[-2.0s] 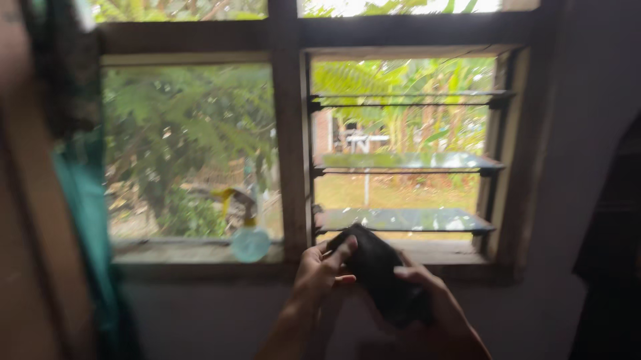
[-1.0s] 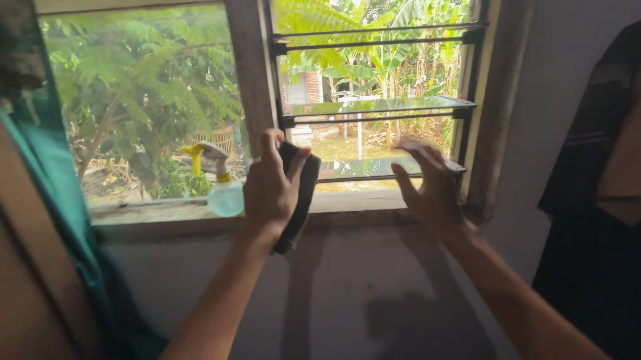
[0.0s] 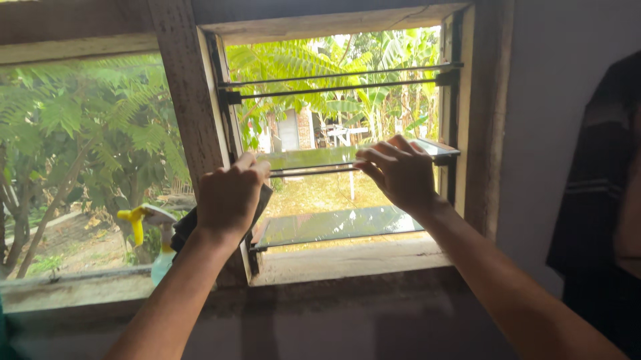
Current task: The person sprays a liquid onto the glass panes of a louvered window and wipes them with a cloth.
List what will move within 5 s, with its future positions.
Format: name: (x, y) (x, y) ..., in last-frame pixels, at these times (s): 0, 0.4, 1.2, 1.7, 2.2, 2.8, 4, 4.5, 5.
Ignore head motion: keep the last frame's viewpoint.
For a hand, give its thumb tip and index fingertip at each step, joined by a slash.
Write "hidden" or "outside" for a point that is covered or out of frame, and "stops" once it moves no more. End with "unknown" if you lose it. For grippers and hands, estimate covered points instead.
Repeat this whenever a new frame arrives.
black cloth: (188, 228) (183, 219) (229, 276) (230, 245) (231, 254) outside (174, 293) (184, 308) (200, 313)
blue spray bottle with yellow trigger: (163, 262) (163, 262) (163, 262) (163, 262) (163, 262) (163, 262) (386, 308) (469, 335) (509, 330)
glass louver pane: (335, 157) (339, 159) (349, 154) (348, 144) (351, 150) stops
left hand: (257, 174)/(261, 177) (254, 169)/(260, 171) (293, 239)/(292, 249) (293, 203)/(294, 208) (301, 203)/(289, 196) (67, 279)/(61, 293) (143, 256)/(149, 247) (165, 260)/(165, 248) (186, 263)/(185, 252)
right hand: (354, 167)/(361, 158) (354, 160)/(365, 157) (370, 234)/(373, 226) (366, 199)/(375, 198) (364, 195)/(375, 188) (185, 278)/(196, 242) (328, 234)/(332, 231) (381, 270)/(390, 264) (419, 258)/(429, 256)

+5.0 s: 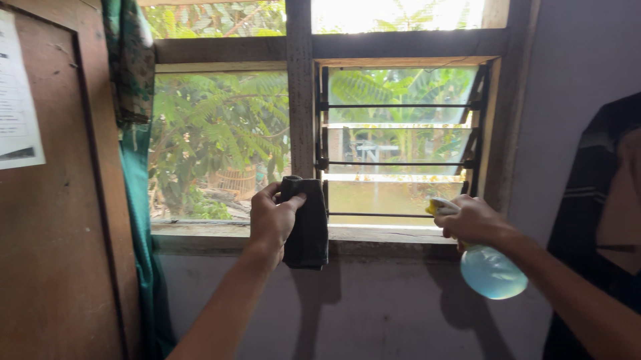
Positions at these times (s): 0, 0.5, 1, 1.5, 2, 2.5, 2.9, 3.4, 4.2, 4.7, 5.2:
black cloth: (306, 224) (342, 218) (338, 185) (317, 186) (294, 179) (301, 131) (325, 134) (347, 136) (255, 170) (165, 234) (110, 286)
blue spray bottle with yellow trigger: (492, 266) (558, 278) (543, 215) (477, 208) (465, 205) (492, 150) (555, 152) (577, 159) (429, 184) (276, 223) (245, 224)
left hand: (304, 194)/(300, 189) (339, 189)/(336, 181) (334, 155)/(326, 146) (311, 155)/(306, 148) (287, 145)/(283, 140) (291, 96)/(287, 91) (317, 98)/(307, 90) (341, 100)/(333, 90) (247, 133)/(238, 127) (159, 200)/(144, 183) (102, 248)/(94, 235)
right hand: (437, 220)/(444, 222) (489, 227)/(497, 231) (488, 165)/(495, 172) (427, 163)/(444, 152) (411, 158)/(416, 157) (441, 98)/(452, 97) (498, 95)/(510, 104) (525, 99)/(544, 96) (379, 133)/(386, 135) (254, 178)/(261, 182) (229, 197)/(241, 190)

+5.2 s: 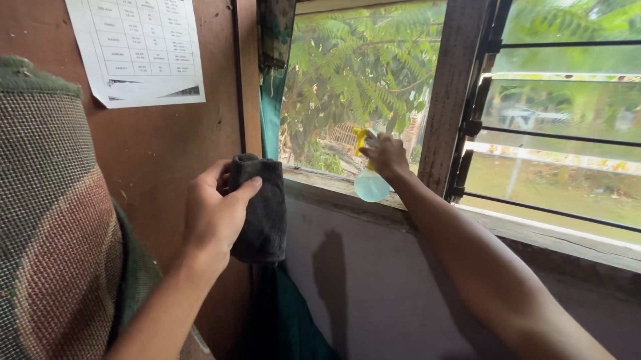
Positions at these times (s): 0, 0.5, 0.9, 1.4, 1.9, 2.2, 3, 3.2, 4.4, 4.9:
black cloth: (261, 212) (294, 232) (376, 269) (558, 314) outside (639, 191) (571, 190) (572, 178) (504, 165) (493, 174)
blue spray bottle with yellow trigger: (372, 181) (385, 178) stops
left hand: (259, 179)/(254, 166) (294, 204)/(291, 191) (366, 230)/(365, 221) (524, 250)/(527, 247) (530, 191)/(537, 157) (513, 198)/(497, 158) (501, 195)/(490, 158) (491, 193)/(480, 160) (452, 180)/(451, 156) (443, 182)/(444, 158)
right hand: (361, 150)/(373, 145) (357, 188)/(354, 184) (374, 244)/(369, 230) (576, 293)/(532, 265) outside outside (588, 202)/(567, 187) (584, 196)/(571, 176) (517, 182)/(506, 174) (508, 188)/(497, 182)

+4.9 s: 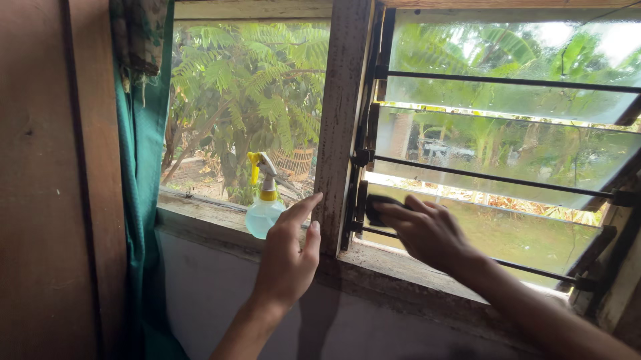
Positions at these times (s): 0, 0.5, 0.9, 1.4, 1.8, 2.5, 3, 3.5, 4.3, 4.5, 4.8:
black cloth: (381, 210) (407, 220) (440, 232) (475, 233) (508, 245) (511, 248) (536, 241) (543, 238) (563, 255) (572, 243) (555, 258)
left hand: (315, 224)/(318, 194) (326, 227)/(327, 198) (345, 232)/(349, 199) (366, 233)/(370, 200) (413, 238)/(417, 204) (456, 222)/(455, 188) (452, 225)/(454, 190) (460, 223)/(460, 191) (500, 235)/(502, 204) (487, 236)/(489, 207) (444, 230)/(446, 201)
right hand: (396, 226)/(385, 220) (426, 230)/(416, 228) (460, 244)/(441, 235) (492, 250)/(480, 240) (524, 265)/(507, 244) (539, 264)/(524, 257) (554, 263)/(542, 251) (554, 262)/(547, 248) (569, 277)/(567, 257) (575, 267)/(576, 246) (554, 273)/(557, 256)

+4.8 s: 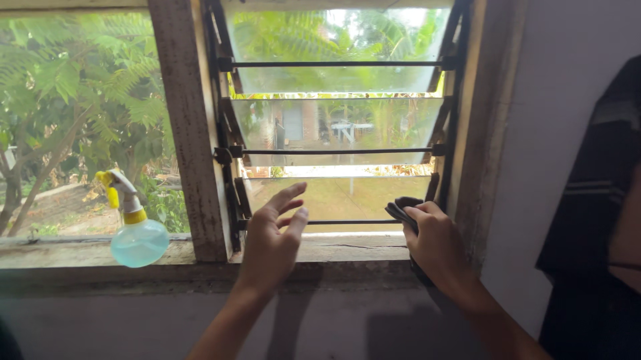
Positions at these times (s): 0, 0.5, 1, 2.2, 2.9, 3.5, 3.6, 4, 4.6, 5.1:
black cloth: (403, 210) (332, 213) hidden (392, 211) (381, 190) (364, 185) (369, 188) (350, 197) (341, 198) (308, 193)
left hand: (302, 210)/(303, 182) (251, 218)/(253, 193) (191, 233)/(193, 205) (288, 204)/(291, 180) (281, 204)/(283, 178) (243, 201)/(248, 175) (241, 201)/(244, 176) (239, 204)/(242, 179) (221, 208)/(226, 185) (206, 207)/(209, 185)
right hand: (403, 223)/(404, 208) (340, 217)/(341, 223) (257, 217)/(253, 225) (398, 216)/(396, 199) (387, 212)/(382, 195) (372, 203)/(365, 181) (378, 205)/(372, 182) (360, 219)/(352, 204) (351, 217)/(341, 202) (324, 210)/(309, 200)

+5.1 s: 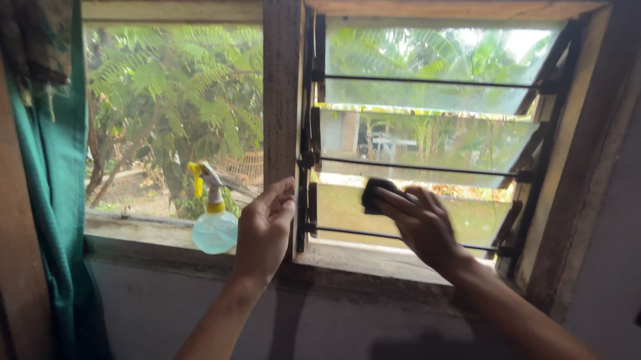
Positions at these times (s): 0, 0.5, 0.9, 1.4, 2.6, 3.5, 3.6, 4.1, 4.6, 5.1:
black cloth: (379, 197) (334, 196) (343, 206) (355, 206) (414, 121) (393, 118) (376, 128) (343, 127) (327, 116) (334, 134)
left hand: (290, 199)/(293, 179) (277, 195)/(276, 177) (298, 191)/(299, 174) (335, 197)/(336, 181) (339, 131)/(333, 95) (322, 133)/(318, 103) (317, 130)/(316, 100) (316, 143)/(307, 101) stops
right hand: (393, 215)/(380, 204) (345, 209)/(334, 205) (355, 220)/(347, 216) (367, 220)/(356, 214) (429, 147)/(416, 125) (403, 144)/(394, 124) (390, 155)/(377, 136) (355, 141)/(336, 127) (342, 134)/(326, 118) (358, 149)/(333, 137)

